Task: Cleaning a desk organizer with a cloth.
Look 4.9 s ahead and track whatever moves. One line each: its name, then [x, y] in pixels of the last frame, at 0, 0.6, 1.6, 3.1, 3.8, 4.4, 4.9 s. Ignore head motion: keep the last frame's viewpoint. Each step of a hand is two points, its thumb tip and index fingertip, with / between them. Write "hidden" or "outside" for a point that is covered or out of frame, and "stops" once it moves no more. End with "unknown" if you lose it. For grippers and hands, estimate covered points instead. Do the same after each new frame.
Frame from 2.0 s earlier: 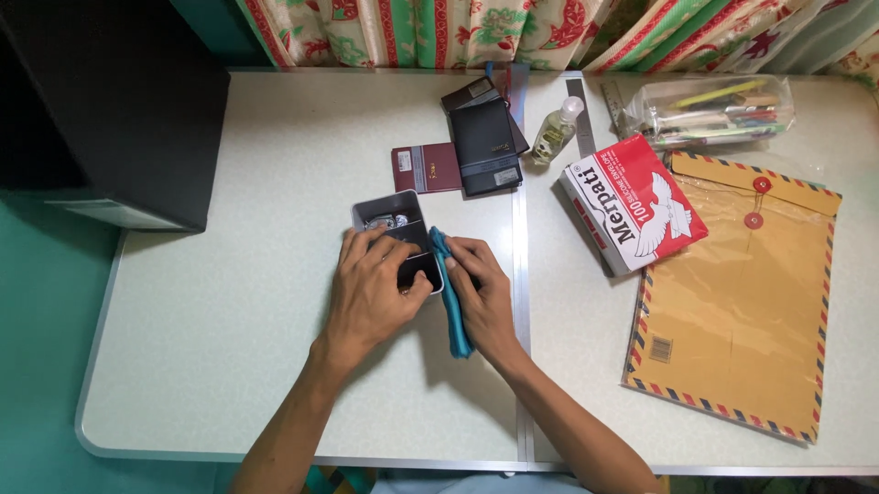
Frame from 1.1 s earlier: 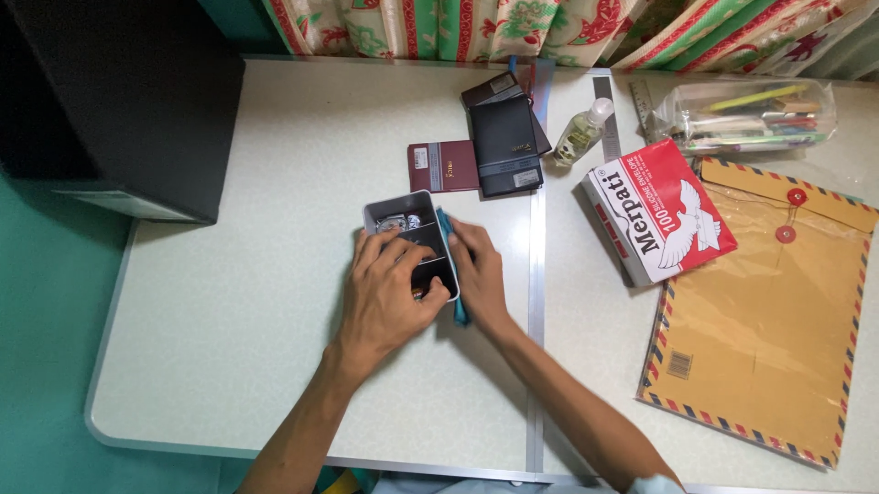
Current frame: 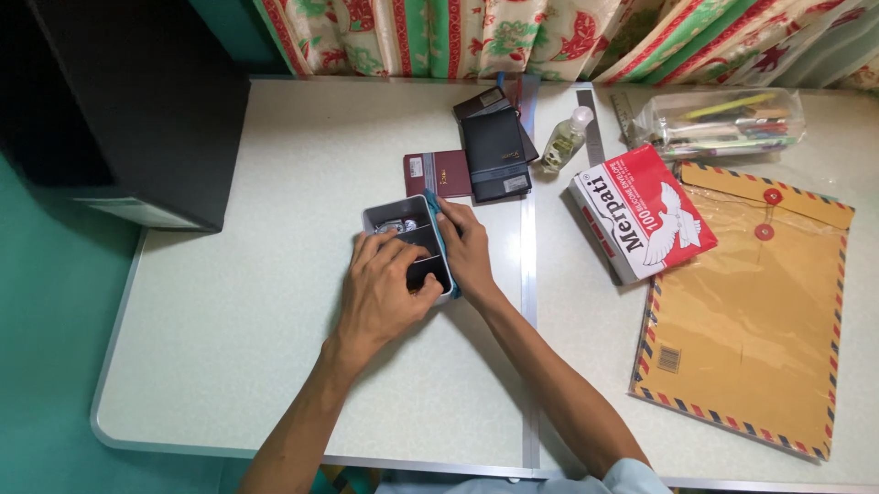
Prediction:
teal cleaning cloth: [444, 243] [441, 232] [457, 292] [440, 232] [455, 283] [476, 275] [459, 271]
left hand: [430, 281]/[419, 259] [433, 280]/[420, 256] [434, 280]/[423, 257] [432, 279]/[422, 257] [397, 300]/[410, 255] [443, 336]/[425, 256] [460, 307]/[414, 212]
right hand: [440, 216]/[435, 197] [441, 212]/[434, 195] [457, 266]/[451, 244] [442, 207]/[435, 190] [456, 259]/[449, 235] [476, 249]/[472, 226] [460, 243]/[458, 222]

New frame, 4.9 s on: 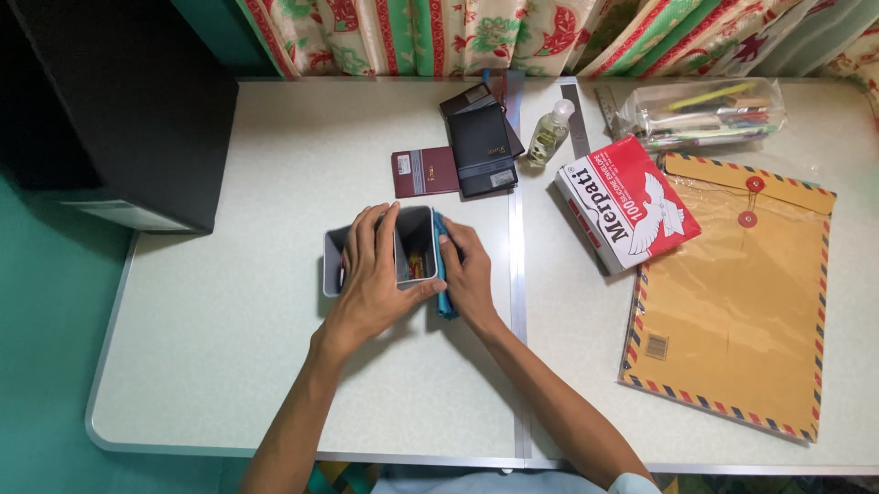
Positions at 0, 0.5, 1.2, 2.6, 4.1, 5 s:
teal cleaning cloth: [444, 265] [445, 268] [443, 263] [439, 247] [438, 259] [435, 249]
right hand: [443, 237]/[441, 217] [444, 237]/[438, 220] [446, 234]/[438, 215] [447, 218]/[431, 197] [439, 223]/[431, 207] [435, 220]/[430, 202]

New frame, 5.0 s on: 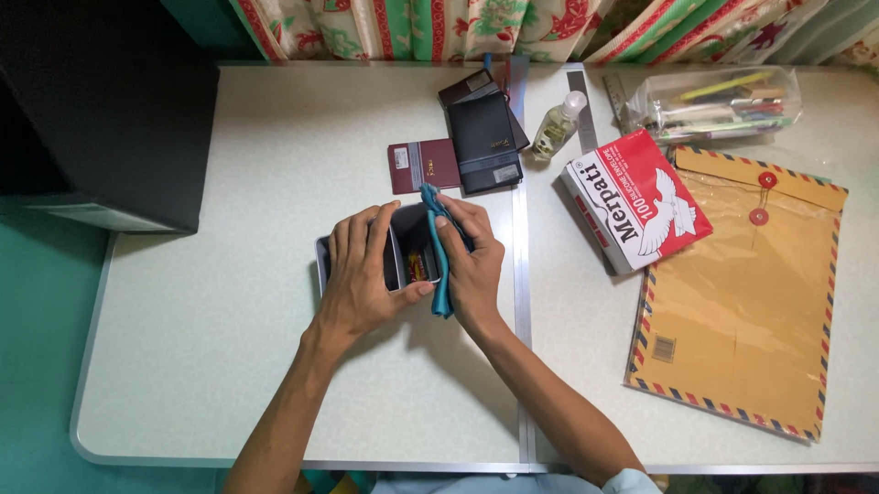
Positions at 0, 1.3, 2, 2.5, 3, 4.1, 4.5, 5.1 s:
gray three-compartment desk organizer: [380, 255] [383, 253] [383, 253] [382, 254] [385, 251] [390, 254] [377, 273] [388, 276]
teal cleaning cloth: [439, 251] [442, 254] [445, 257] [445, 255] [445, 254] [452, 276] [437, 280] [437, 272]
left hand: [434, 299]/[396, 212] [436, 299]/[397, 211] [436, 295]/[396, 208] [434, 298]/[394, 211] [438, 296]/[398, 207] [438, 293]/[391, 211] [417, 255]/[354, 212] [359, 230]/[349, 245]
right hand: [440, 221]/[434, 201] [442, 218]/[433, 201] [446, 229]/[437, 212] [444, 222]/[436, 202] [449, 224]/[438, 206] [450, 244]/[445, 224] [445, 247]/[447, 224] [439, 254]/[440, 219]

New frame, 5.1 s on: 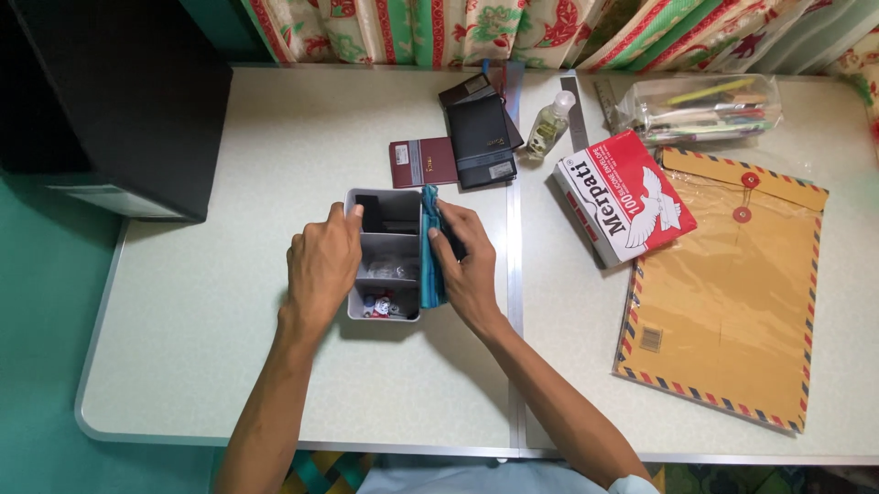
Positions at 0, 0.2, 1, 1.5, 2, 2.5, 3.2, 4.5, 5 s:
gray three-compartment desk organizer: [383, 255] [384, 255] [376, 247] [379, 250] [371, 256] [360, 250] [372, 249] stops
teal cleaning cloth: [430, 250] [434, 268] [424, 254] [424, 255] [438, 281] [425, 270] [435, 261] [436, 265] [439, 270]
left hand: [356, 209]/[347, 226] [370, 233]/[355, 247] [348, 237]/[339, 230] [350, 233]/[343, 230] [349, 223]/[355, 204] [391, 232]/[359, 194] [399, 244]/[394, 199] stops
right hand: [432, 233]/[433, 200] [433, 244]/[434, 217] [426, 233]/[421, 207] [428, 227]/[425, 203] [431, 240]/[418, 226] [421, 232]/[412, 215] [437, 226]/[434, 205] stops

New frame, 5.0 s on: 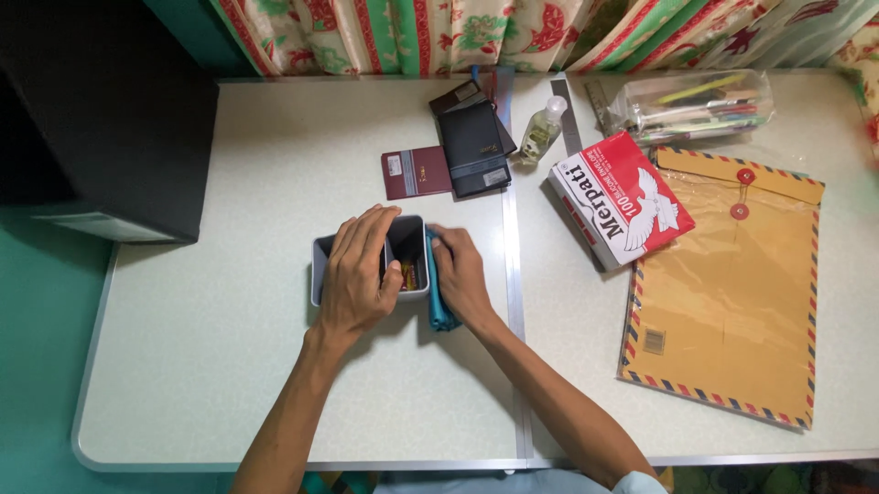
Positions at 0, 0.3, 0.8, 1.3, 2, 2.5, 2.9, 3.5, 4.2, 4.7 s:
gray three-compartment desk organizer: [371, 262] [374, 261] [374, 257] [375, 257] [379, 260] [374, 260] [376, 257] [376, 255] [351, 238] [358, 248]
teal cleaning cloth: [437, 281] [438, 277] [438, 278] [439, 268] [437, 272] [434, 270] [435, 262] [450, 275] [398, 264] [408, 274]
left hand: [396, 258]/[393, 211] [398, 259]/[396, 212] [398, 251]/[392, 207] [395, 257]/[391, 210] [399, 257]/[396, 212] [396, 257]/[394, 213] [398, 257]/[392, 212] [377, 257]/[380, 218] [333, 274]/[304, 214] [328, 282]/[304, 218]
right hand: [437, 236]/[429, 221] [439, 235]/[429, 219] [442, 240]/[437, 224] [441, 233]/[434, 217] [442, 243]/[439, 225] [442, 235]/[434, 219] [442, 230]/[433, 214] [445, 245]/[434, 228] [398, 241]/[391, 219] [408, 243]/[405, 225]

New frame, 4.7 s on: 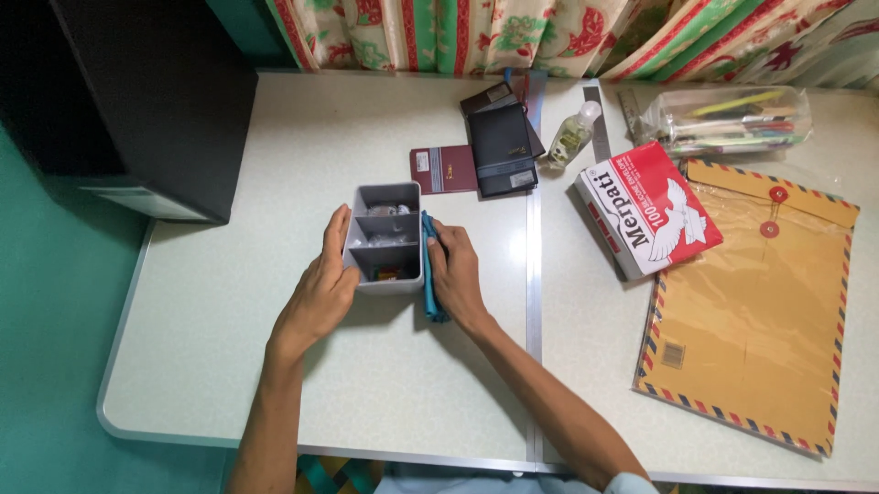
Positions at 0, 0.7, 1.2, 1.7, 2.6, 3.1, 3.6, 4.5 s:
gray three-compartment desk organizer: [385, 237] [400, 250] [389, 261] [390, 265] [376, 259] [378, 258] [382, 259] [386, 262]
teal cleaning cloth: [430, 268] [455, 256] [484, 286] [467, 253] [442, 251] [418, 243] [388, 235] [405, 283]
left hand: [354, 268]/[335, 204] [363, 276]/[363, 211] [345, 235]/[327, 201] [380, 296]/[361, 211] [335, 247]/[320, 201] [330, 242]/[324, 203] [334, 242]/[331, 201] [344, 249]/[339, 202]
right hand: [433, 237]/[431, 219] [464, 221]/[463, 205] [481, 249]/[466, 240] [464, 225]/[455, 210] [435, 226]/[425, 202] [395, 248]/[373, 228] [400, 255]/[362, 227] [406, 304]/[383, 280]

